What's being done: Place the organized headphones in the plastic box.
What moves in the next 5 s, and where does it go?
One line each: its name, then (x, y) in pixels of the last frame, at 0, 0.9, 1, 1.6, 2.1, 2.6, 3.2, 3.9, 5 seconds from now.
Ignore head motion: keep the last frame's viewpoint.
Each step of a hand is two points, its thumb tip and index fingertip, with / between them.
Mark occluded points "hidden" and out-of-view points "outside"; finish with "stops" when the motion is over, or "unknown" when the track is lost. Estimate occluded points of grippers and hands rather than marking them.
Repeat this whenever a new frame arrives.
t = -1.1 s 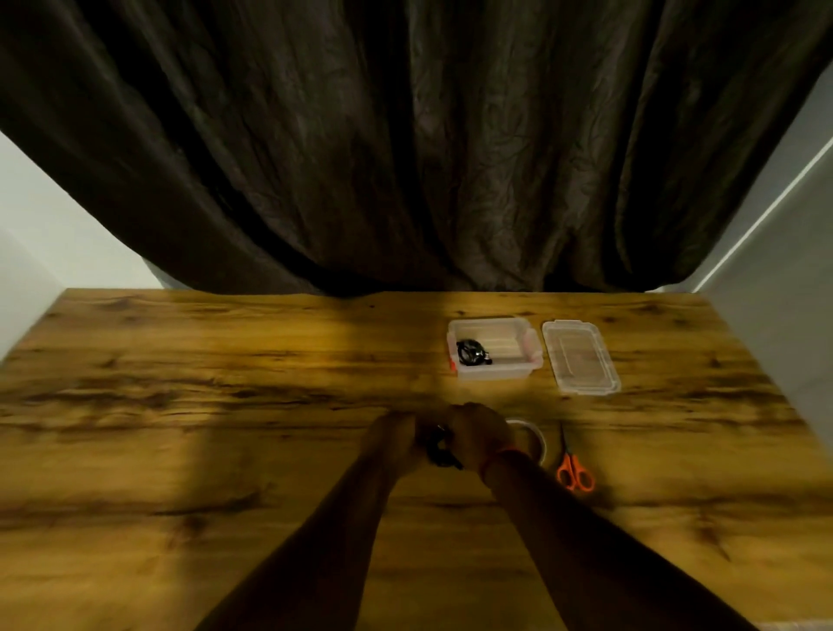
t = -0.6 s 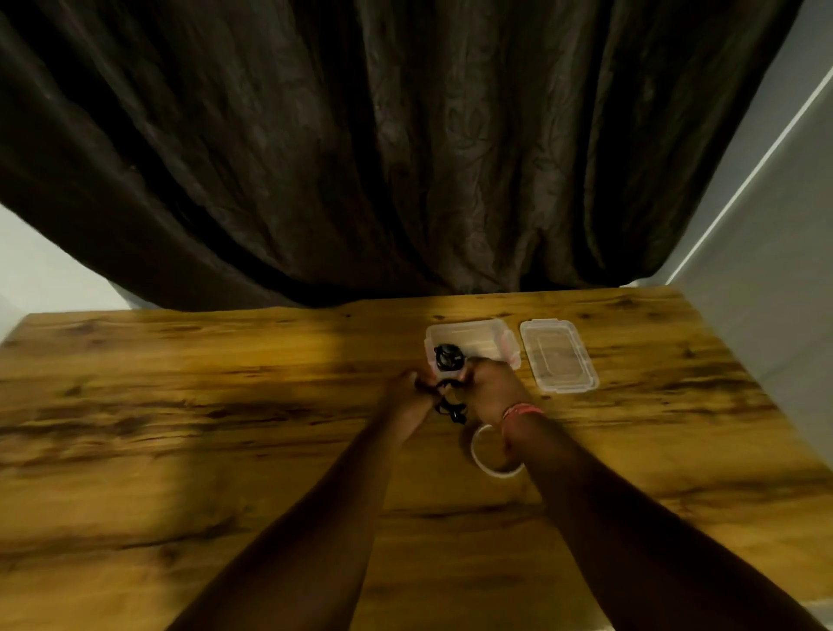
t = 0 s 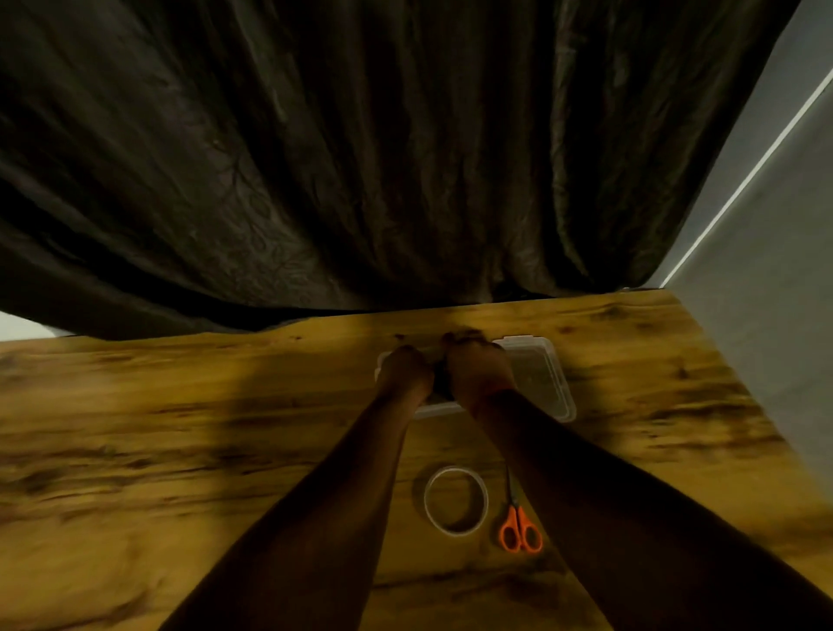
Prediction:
clear plastic lid: (536, 377) (529, 380) (531, 383) (509, 355) (421, 376) (430, 375) (388, 382) (363, 391) (363, 391)
clear plastic box: (433, 390) (433, 390) (433, 390) (433, 390) (433, 390) (430, 385) (388, 392) (365, 399) (365, 399)
roll of clear tape: (456, 501) (456, 501) (456, 501) (456, 501) (456, 501) (456, 501) (456, 501) (456, 501) (465, 398)
orange-handled scissors: (517, 519) (517, 519) (517, 519) (517, 519) (517, 519) (517, 519) (517, 519) (517, 519) (519, 395)
left hand: (424, 365)/(422, 366) (354, 448)/(356, 434) (346, 458)/(350, 445) (345, 415)/(345, 402) (375, 389)/(374, 372) (396, 393)/(391, 370) (341, 398)/(337, 380) (380, 518)/(388, 483) (491, 455)/(479, 406)
right hand: (449, 363)/(450, 348) (520, 432)/(542, 395) (531, 435)/(544, 397) (560, 360)/(557, 356) (471, 360)/(466, 361) (479, 375)/(479, 359) (430, 387)/(434, 364) (502, 482)/(505, 441) (518, 413)/(513, 396)

